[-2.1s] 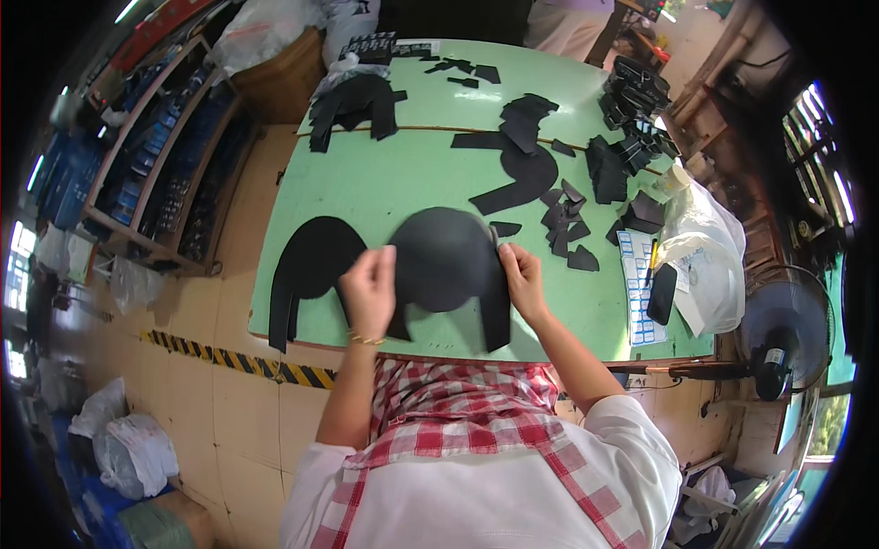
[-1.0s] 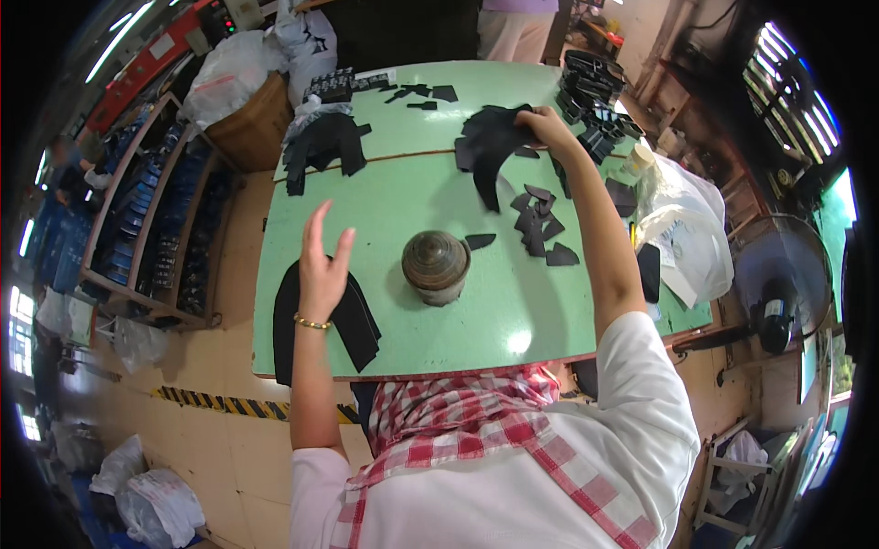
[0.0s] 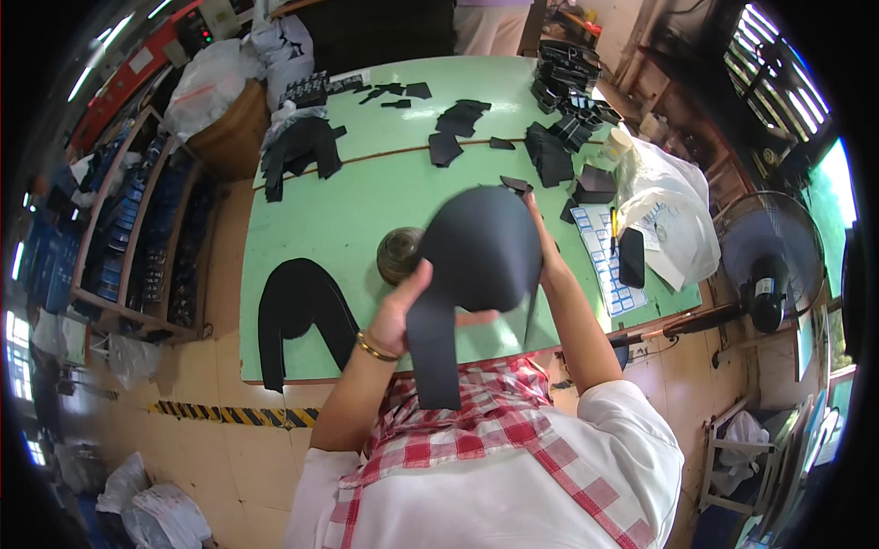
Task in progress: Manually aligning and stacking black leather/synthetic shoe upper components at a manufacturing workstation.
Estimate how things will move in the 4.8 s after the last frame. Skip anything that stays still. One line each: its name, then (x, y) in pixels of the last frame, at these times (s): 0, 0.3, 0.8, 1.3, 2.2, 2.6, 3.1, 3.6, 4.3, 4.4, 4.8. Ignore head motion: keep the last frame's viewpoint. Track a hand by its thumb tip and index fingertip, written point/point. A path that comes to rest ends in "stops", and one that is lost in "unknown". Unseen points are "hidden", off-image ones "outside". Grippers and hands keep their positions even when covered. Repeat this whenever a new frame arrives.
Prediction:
black U-shaped shoe upper piece: (481, 247) (422, 218) (375, 213) (401, 232) (414, 284) (321, 313) (315, 324) (338, 331) (290, 319) (285, 319) (274, 317)
left hand: (420, 257)/(469, 246) (362, 218)/(409, 210) (336, 236)/(350, 229) (365, 240)/(361, 267) (373, 281)/(376, 307) (276, 317)/(287, 336) (292, 335)/(305, 325) (312, 338)/(327, 329) (264, 343)/(280, 321) (257, 343)/(276, 325) (246, 342)/(267, 324)
right hand: (537, 191)/(493, 207) (516, 178)/(458, 200) (422, 190)/(431, 209) (440, 212)/(463, 234) (462, 264)/(451, 280) (389, 280)/(391, 296) (361, 281)/(388, 293) (383, 284)/(402, 296) (364, 280)/(360, 298) (365, 279)/(358, 299) (367, 267)/(349, 298)

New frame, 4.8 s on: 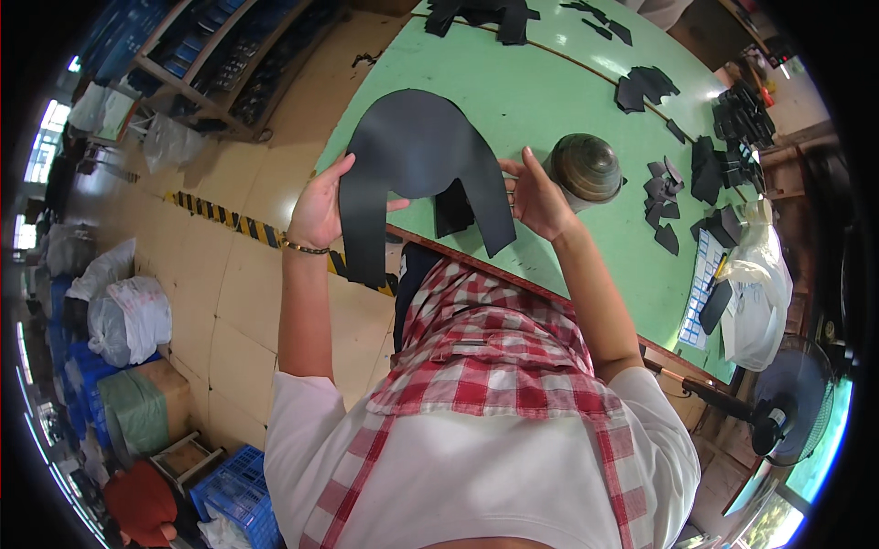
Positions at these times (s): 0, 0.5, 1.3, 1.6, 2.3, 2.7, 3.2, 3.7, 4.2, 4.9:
black U-shaped shoe upper piece: (413, 141) (431, 125) (476, 172) (465, 171) (423, 133) (417, 130) stops
round gray metal weight: (584, 170) (584, 170) (584, 170) (584, 170) (584, 170) (584, 170) (584, 170) (584, 170) (541, 154) (512, 127)
left hand: (347, 156)/(384, 147) (355, 136)/(353, 117) (482, 208)/(474, 223) (456, 210)/(431, 182) (392, 188)/(364, 115) (382, 174)/(371, 110) (365, 160)/(368, 110) (509, 149)/(506, 90) (552, 182)/(565, 152) (525, 159)/(529, 135)
right hand: (525, 150)/(485, 169) (504, 184)/(484, 176) (509, 201)/(494, 202) (501, 202)/(488, 202) (452, 196)/(485, 144) (430, 169)/(457, 116) (421, 168)/(451, 125) (568, 245)/(571, 247) (589, 87)/(599, 76) (570, 39)/(576, 29)

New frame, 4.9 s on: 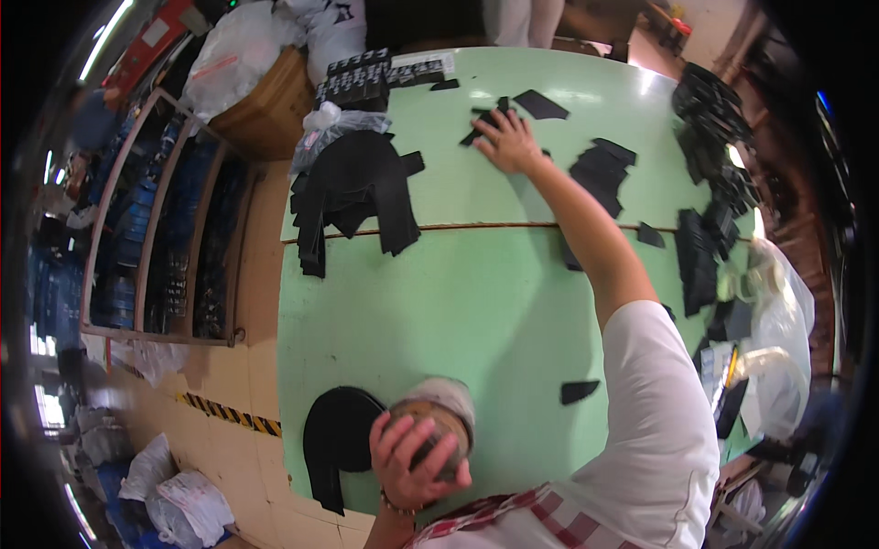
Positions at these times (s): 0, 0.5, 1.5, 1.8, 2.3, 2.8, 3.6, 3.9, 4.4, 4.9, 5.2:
bunch of small black leather tabs: (488, 124) (547, 355) (544, 400) (533, 398) (539, 369) (523, 493) (523, 523) (515, 511) (522, 517) (524, 529) (526, 522)
black rectangular leather piece: (570, 255) (614, 340) (619, 355) stops
left hand: (460, 460)/(452, 442) (438, 428)/(425, 407) (501, 453)/(489, 435) (528, 472)/(527, 457) (539, 485)/(545, 475) (476, 473)/(511, 447) (492, 468)/(543, 459) (483, 465)/(520, 444) (501, 470)/(532, 455) (502, 474)/(546, 466) (508, 478)/(540, 457)
right hand: (472, 146)/(473, 122) (517, 368)/(509, 330) (532, 382)/(518, 370) (531, 372)/(528, 364) (550, 345)/(541, 335) (538, 436)/(536, 428) (574, 374)/(577, 348) (541, 440)/(541, 434) (587, 392)/(608, 386) (560, 478)/(547, 480) (606, 448)/(591, 441)

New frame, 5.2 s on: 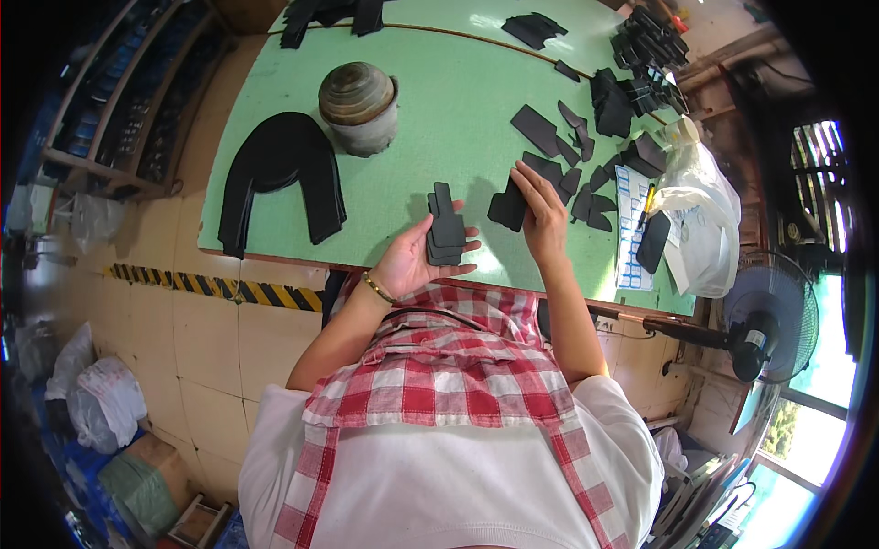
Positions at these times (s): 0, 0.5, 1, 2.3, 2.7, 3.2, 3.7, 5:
bunch of small black leather tabs: (445, 229) (457, 229) (437, 224) (423, 235) hidden hidden hidden hidden
thick stack of black leather tabs: (610, 103) (610, 103) (605, 103) (424, 174) (440, 189) (440, 182) (437, 205) (421, 214)
left hand: (427, 213)/(459, 206) (427, 203)/(472, 210) (433, 239)/(449, 221) (426, 251)/(442, 234) (443, 225)/(420, 175) (446, 226)/(413, 135) (433, 247)/(408, 159) (432, 253)/(396, 170)
right hand: (527, 203)/(511, 173) (515, 200)/(519, 166) (611, 144)/(616, 87) (441, 208)/(423, 147) (433, 197)/(430, 145) (453, 155)/(439, 150) (479, 178)/(482, 162) (431, 194)/(427, 169)

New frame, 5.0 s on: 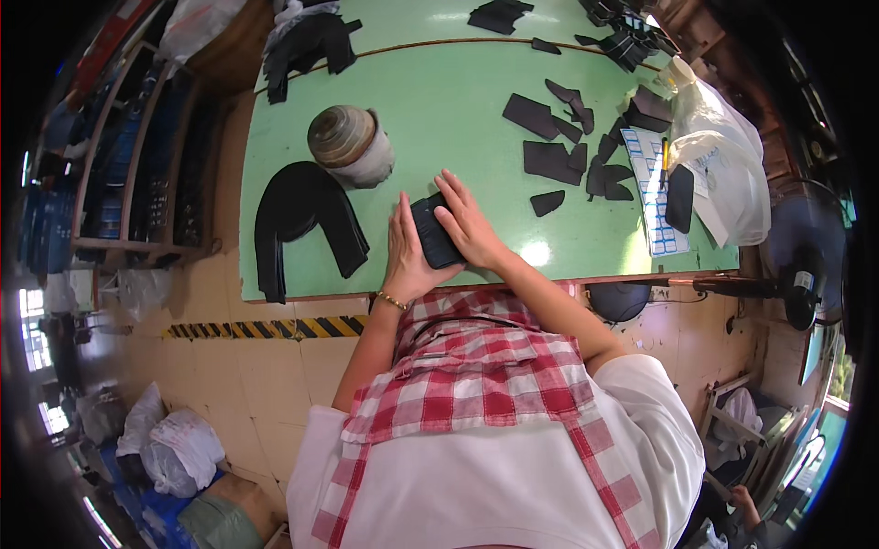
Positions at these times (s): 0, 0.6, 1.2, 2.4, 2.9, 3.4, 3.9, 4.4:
left hand: (459, 264)/(402, 195) (448, 257)/(408, 205) (434, 254)/(393, 203) (441, 258)/(397, 207) unknown
right hand: (441, 209)/(432, 186) (432, 215)/(424, 189) (463, 258)/(462, 211) (475, 271)/(466, 235) (475, 276)/(468, 248) (465, 279)/(465, 238) (464, 280)/(466, 237) (467, 283)/(468, 245)

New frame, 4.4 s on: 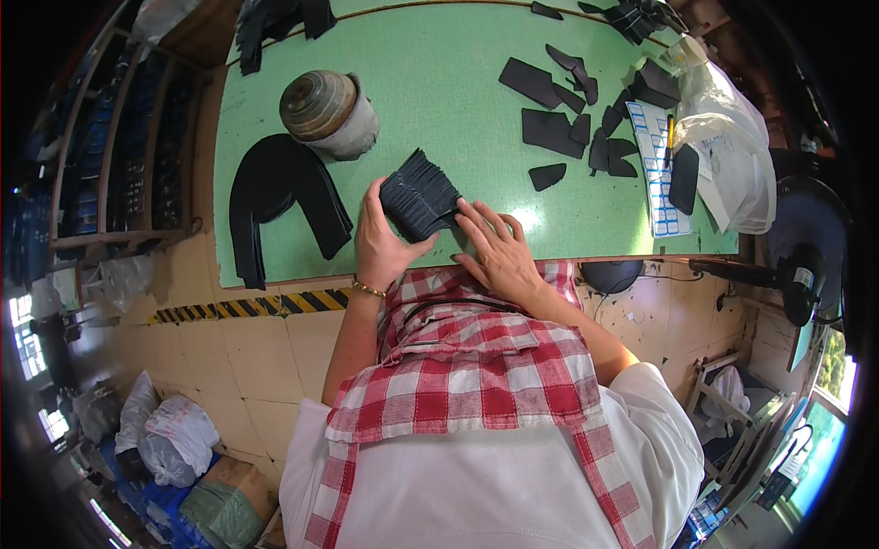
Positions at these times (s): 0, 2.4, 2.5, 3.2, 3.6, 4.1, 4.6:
right hand: (460, 260)/(461, 219) (448, 252)/(453, 201) (448, 251)/(452, 201) (448, 252)/(453, 206) (444, 247)/(450, 194) stops

